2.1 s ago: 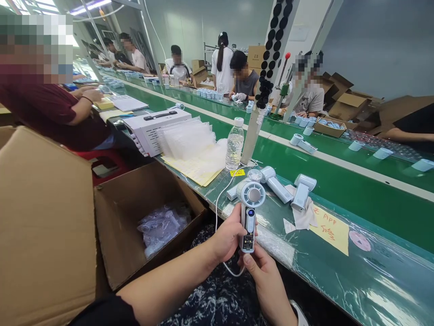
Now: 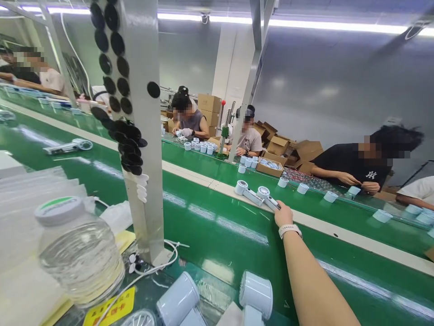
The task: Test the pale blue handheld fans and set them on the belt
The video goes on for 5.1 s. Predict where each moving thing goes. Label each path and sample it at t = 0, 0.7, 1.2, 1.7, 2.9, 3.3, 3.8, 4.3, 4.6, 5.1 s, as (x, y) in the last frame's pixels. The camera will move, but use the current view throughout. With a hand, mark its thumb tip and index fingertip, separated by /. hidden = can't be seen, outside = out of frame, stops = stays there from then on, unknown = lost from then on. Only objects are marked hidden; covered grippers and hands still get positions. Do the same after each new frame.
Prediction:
pale blue handheld fan: (255, 302) (253, 307) (231, 292) outside hidden hidden hidden hidden hidden hidden
white charging cable: (139, 279) (139, 279) (139, 279) hidden outside outside outside hidden outside hidden
right hand: (272, 206)/(276, 203) outside/(242, 320) outside unknown

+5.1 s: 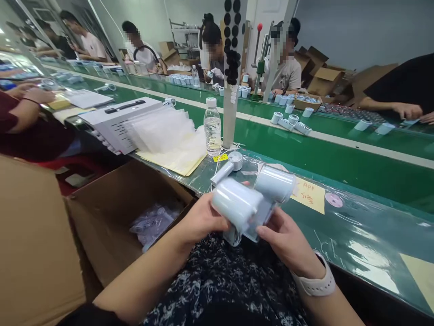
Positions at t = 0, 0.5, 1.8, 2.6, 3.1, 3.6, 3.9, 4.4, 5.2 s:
pale blue handheld fan: (234, 206) (229, 200) (230, 206) (231, 209) (224, 216) (219, 246) (230, 254) (230, 259) (225, 206)
pale blue handheld fan: (269, 195) (281, 206) (266, 214) (266, 215) (248, 220) (239, 251) (251, 265) (251, 269) (254, 209)
pale pink wiping cloth: (280, 176) (280, 176) (280, 176) (280, 176) (280, 176) (277, 171) (242, 217) (241, 224) (263, 176)
left hand: (235, 221)/(243, 197) (239, 218)/(239, 196) (238, 215)/(240, 203) (238, 222)/(239, 210) (212, 203)/(236, 220) (209, 221)/(231, 249) (226, 225)/(241, 262) (228, 229)/(237, 269) (226, 201)/(238, 198)
right hand: (251, 231)/(249, 203) (270, 217)/(267, 207) (263, 219)/(256, 215) (264, 218)/(255, 217) (246, 223)/(240, 208) (288, 170)/(285, 173) (248, 227)/(243, 224) (227, 223)/(227, 228) (256, 217)/(246, 200)

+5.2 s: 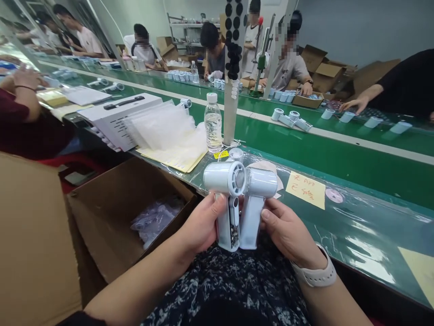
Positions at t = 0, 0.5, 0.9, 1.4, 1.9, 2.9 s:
pale blue handheld fan: (227, 201) (236, 204) (232, 209) (238, 210) (237, 214) (243, 217)
pale blue handheld fan: (256, 204) (266, 211) (271, 222) (275, 216) (271, 217) (271, 219)
left hand: (228, 195)/(239, 192) (240, 220)/(244, 195) (233, 205)/(236, 199) (237, 208)/(239, 186) (235, 213)/(240, 195) (241, 212)/(250, 204)
right hand: (257, 211)/(247, 195) (274, 208)/(260, 200) (275, 206)/(262, 217) (284, 206)/(270, 200) (279, 204)/(268, 194) (277, 207)/(265, 200)

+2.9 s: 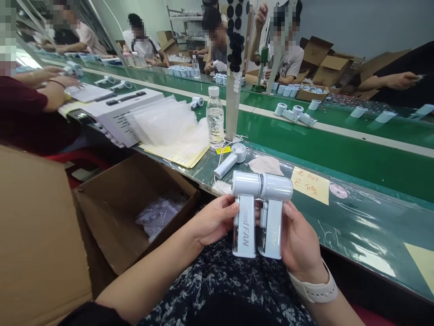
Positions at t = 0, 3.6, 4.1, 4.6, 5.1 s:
pale blue handheld fan: (245, 210) (205, 187) (236, 201) (240, 206) (244, 209)
pale blue handheld fan: (274, 213) (381, 227) (287, 212) (269, 215) (269, 215)
left hand: (244, 205)/(253, 198) (237, 207)/(229, 190) (224, 187)/(251, 190) unknown
right hand: (280, 200)/(268, 194) (339, 218)/(336, 207) (275, 210)/(267, 197) (261, 220)/(262, 191) (241, 230)/(269, 191)

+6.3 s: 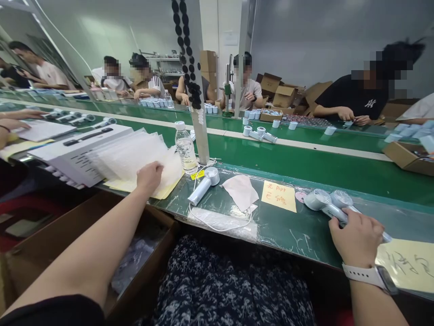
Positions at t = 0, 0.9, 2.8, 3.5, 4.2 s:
pale blue handheld fan: (327, 207) (246, 217) outside outside outside
pale blue handheld fan: (353, 210) (353, 210) (353, 210) (332, 208) (251, 215)
translucent plastic bag: (165, 169) (218, 221) outside outside outside
translucent plastic bag: hidden hidden (159, 166) (175, 179) (233, 209)
left hand: (163, 168)/(164, 171) (231, 199)/(230, 197) (197, 178)/(193, 171) (178, 168)/(173, 175) (237, 194)/(239, 193)
right hand: (337, 216)/(341, 211) (255, 231)/(254, 221) outside (324, 221)/(330, 218) (258, 232)/(255, 217)

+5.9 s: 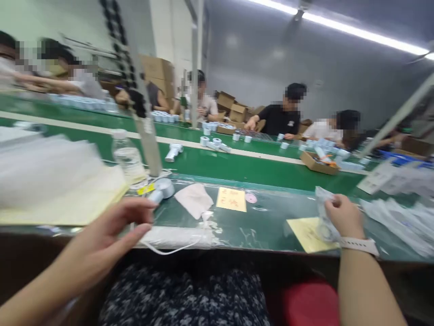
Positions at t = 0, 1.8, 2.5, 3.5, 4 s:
pale blue handheld fan: (327, 222) (316, 208) stops
pale blue handheld fan: (174, 152) (186, 153) (189, 155) (192, 174) (180, 200)
white charging cable: (168, 252) (194, 235) (196, 239) (178, 248) (184, 250)
translucent plastic bag: (327, 216) (317, 209) stops
left hand: (145, 227)/(154, 210) (188, 163)/(184, 162) (193, 167)/(188, 163) (180, 182)/(186, 174) (158, 225)/(175, 210)
right hand: (327, 204)/(332, 203) (199, 214)/(201, 213) (200, 218)/(198, 217) (198, 223)/(197, 222) (200, 223)/(198, 224)

